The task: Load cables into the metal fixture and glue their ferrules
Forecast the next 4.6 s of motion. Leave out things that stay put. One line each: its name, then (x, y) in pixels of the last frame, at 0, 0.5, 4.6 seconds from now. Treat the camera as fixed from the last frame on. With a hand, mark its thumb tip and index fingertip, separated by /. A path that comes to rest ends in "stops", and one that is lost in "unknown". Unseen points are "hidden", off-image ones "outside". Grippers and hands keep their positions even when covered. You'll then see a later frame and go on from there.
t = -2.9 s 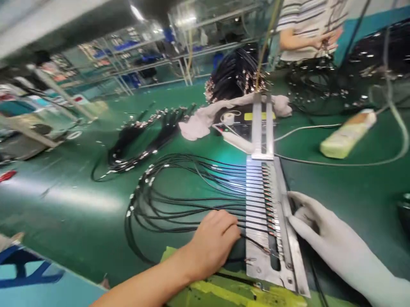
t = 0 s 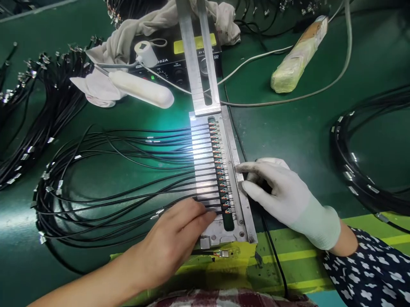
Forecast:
left hand: (200, 226)/(217, 217) (187, 234)/(211, 215) unknown
right hand: (246, 181)/(238, 169) (233, 203)/(232, 174) unknown

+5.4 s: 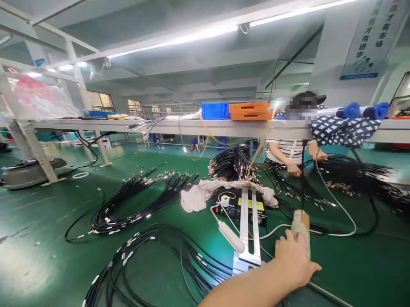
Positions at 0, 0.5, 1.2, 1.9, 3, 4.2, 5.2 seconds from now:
left hand: (338, 282)/(304, 236) (233, 260)/(230, 249) (238, 264)/(232, 262) (232, 262)/(231, 262) outside/(246, 297) outside/(246, 298) outside/(246, 299)

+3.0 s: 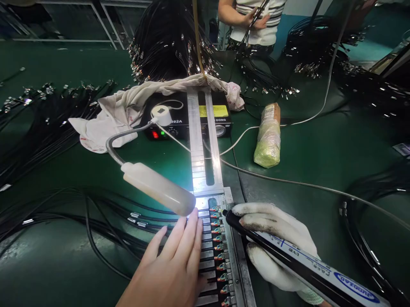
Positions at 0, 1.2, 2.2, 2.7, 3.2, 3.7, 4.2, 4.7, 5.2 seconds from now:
black glue dispenser syringe: (307, 266) (303, 263) (309, 267) (308, 266) (308, 265) (316, 277) (309, 271) (313, 276) (311, 275)
right hand: (251, 242)/(242, 228) (253, 246)/(244, 230) (252, 245)/(243, 229) (251, 245)/(242, 227) (250, 242)/(243, 226) (260, 254)/(250, 239) (253, 249)/(246, 233) (257, 254)/(247, 241) (258, 253)/(248, 239)

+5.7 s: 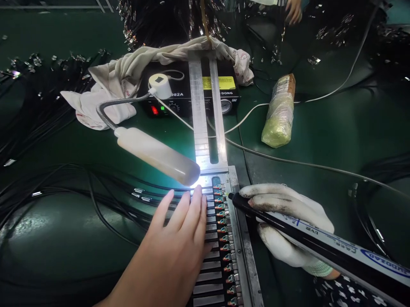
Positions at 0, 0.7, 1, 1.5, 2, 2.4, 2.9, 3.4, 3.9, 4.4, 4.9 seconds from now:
black glue dispenser syringe: (319, 241) (329, 264) (326, 260) (327, 260) (328, 261) (330, 263) (327, 257) (336, 285) (334, 279) (333, 279) (330, 272)
left hand: (216, 245)/(210, 202) (214, 245)/(211, 205) (215, 244)/(211, 204) (213, 244)/(211, 204) (214, 244)/(211, 204) (215, 244)/(211, 204) (215, 244)/(211, 204) (215, 242)/(211, 204) (222, 272)/(216, 225) (216, 266)/(215, 227) (215, 263)/(214, 224)
right hand: (261, 224)/(252, 209) (265, 242)/(256, 224) (262, 237)/(254, 218) (264, 239)/(257, 222) (267, 240)/(259, 226) (266, 239)/(259, 225) (263, 231)/(255, 216) (270, 260)/(262, 240) (267, 257)/(259, 236) (268, 253)/(259, 236) (265, 246)/(258, 230)

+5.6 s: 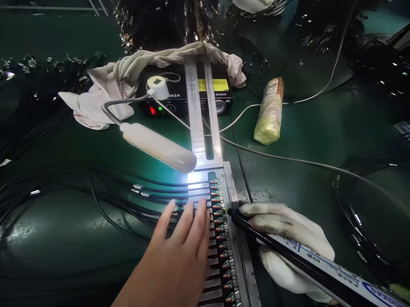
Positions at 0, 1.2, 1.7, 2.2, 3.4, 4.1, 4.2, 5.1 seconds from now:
black glue dispenser syringe: (314, 266) (315, 264) (312, 260) (331, 285) (317, 283) (313, 276) (313, 276) (325, 296)
left hand: (215, 253)/(212, 219) (218, 252)/(212, 217) (213, 253)/(212, 218) (219, 279)/(217, 235) (213, 287)/(217, 243) (216, 288)/(217, 243) (219, 287)/(218, 242) (224, 305)/(220, 254)
right hand: (260, 249)/(253, 229) (262, 249)/(255, 231) (259, 248)/(253, 227) (279, 257)/(268, 239) (264, 262)/(257, 245) (261, 257)/(255, 236) (261, 257)/(255, 236) (264, 275)/(258, 248)

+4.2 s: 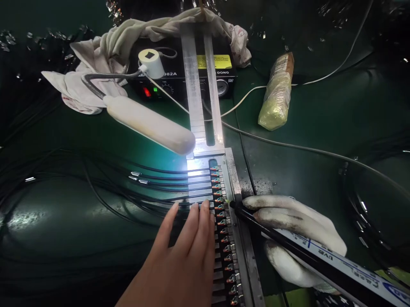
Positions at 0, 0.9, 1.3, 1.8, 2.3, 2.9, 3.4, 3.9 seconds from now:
black glue dispenser syringe: (320, 263) (333, 283) (333, 284) (338, 287) (334, 283) (335, 282) outside (344, 306)
left hand: (219, 270)/(218, 227) (225, 286)/(220, 239) (229, 294)/(222, 240) (229, 289)/(221, 239) (232, 297)/(222, 240) (221, 279)/(222, 237) (222, 292)/(225, 247) (220, 290)/(223, 248)
right hand: (263, 242)/(259, 222) (266, 260)/(261, 234) (269, 259)/(263, 238) (270, 264)/(265, 239) (269, 257)/(263, 237) (267, 260)/(264, 234) (270, 277)/(263, 250) (273, 275)/(266, 251)

